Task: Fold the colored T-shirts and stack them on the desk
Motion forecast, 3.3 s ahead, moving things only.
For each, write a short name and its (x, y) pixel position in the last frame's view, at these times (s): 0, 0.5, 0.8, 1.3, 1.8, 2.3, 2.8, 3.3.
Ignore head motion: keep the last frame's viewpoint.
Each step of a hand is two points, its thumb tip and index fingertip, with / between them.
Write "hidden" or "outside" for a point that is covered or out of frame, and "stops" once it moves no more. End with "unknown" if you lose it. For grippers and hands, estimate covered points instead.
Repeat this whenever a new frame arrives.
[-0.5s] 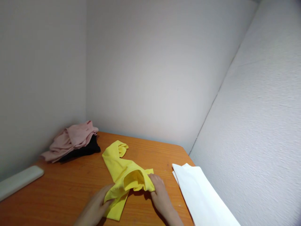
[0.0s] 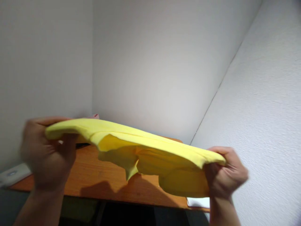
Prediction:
yellow T-shirt: (139, 151) (137, 182) (143, 156) (138, 163) stops
right hand: (204, 153)/(205, 153) (191, 151)/(196, 151) (170, 116)/(174, 113) (154, 148)/(159, 144) (155, 139)/(158, 136) (155, 135)/(158, 132) (148, 154)/(154, 147) (153, 166)/(159, 154)

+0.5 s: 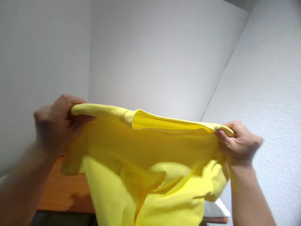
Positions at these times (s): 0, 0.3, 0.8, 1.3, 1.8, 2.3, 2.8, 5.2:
yellow T-shirt: (148, 173) (151, 145) (142, 158) (142, 158) (142, 158) (142, 158) (142, 158) (134, 157)
right hand: (215, 126)/(217, 129) (177, 103)/(180, 101) (159, 140)/(164, 136) (158, 132)/(161, 130) (158, 128)/(161, 126) (155, 145)/(159, 139) (164, 155)/(167, 144) (127, 110)/(129, 111)

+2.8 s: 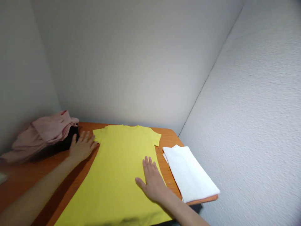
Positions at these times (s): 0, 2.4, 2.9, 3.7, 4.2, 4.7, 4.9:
yellow T-shirt: (122, 173) (114, 173) (118, 174) (117, 161) (117, 156) (118, 159) (120, 162)
right hand: (137, 177)/(145, 160) (106, 120)/(109, 120) (117, 136)/(121, 131) (109, 141)/(115, 133) (109, 139)/(115, 132) (109, 141)/(114, 134) (106, 151)/(111, 144)

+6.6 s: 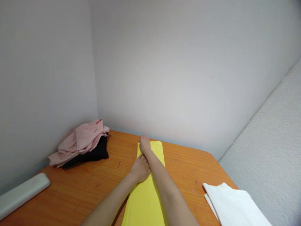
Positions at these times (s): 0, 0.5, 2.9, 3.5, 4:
yellow T-shirt: (145, 191) (148, 190) outside (151, 224) outside
right hand: (141, 140)/(139, 140) (139, 142)/(139, 143) outside outside outside

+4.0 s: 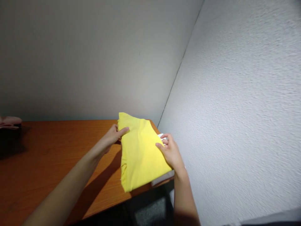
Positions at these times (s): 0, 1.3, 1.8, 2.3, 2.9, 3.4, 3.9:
yellow T-shirt: (140, 153) (161, 155) stops
pink T-shirt: (9, 122) (9, 122) outside outside (21, 183) (14, 202) outside
left hand: (131, 128)/(126, 130) (75, 128)/(74, 124) outside unknown

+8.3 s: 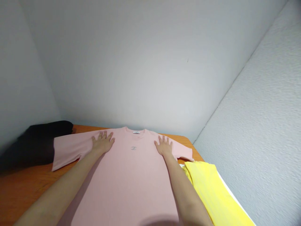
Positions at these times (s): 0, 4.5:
pink T-shirt: (129, 176) (120, 194)
right hand: (156, 141)/(160, 136) (90, 131)/(95, 129)

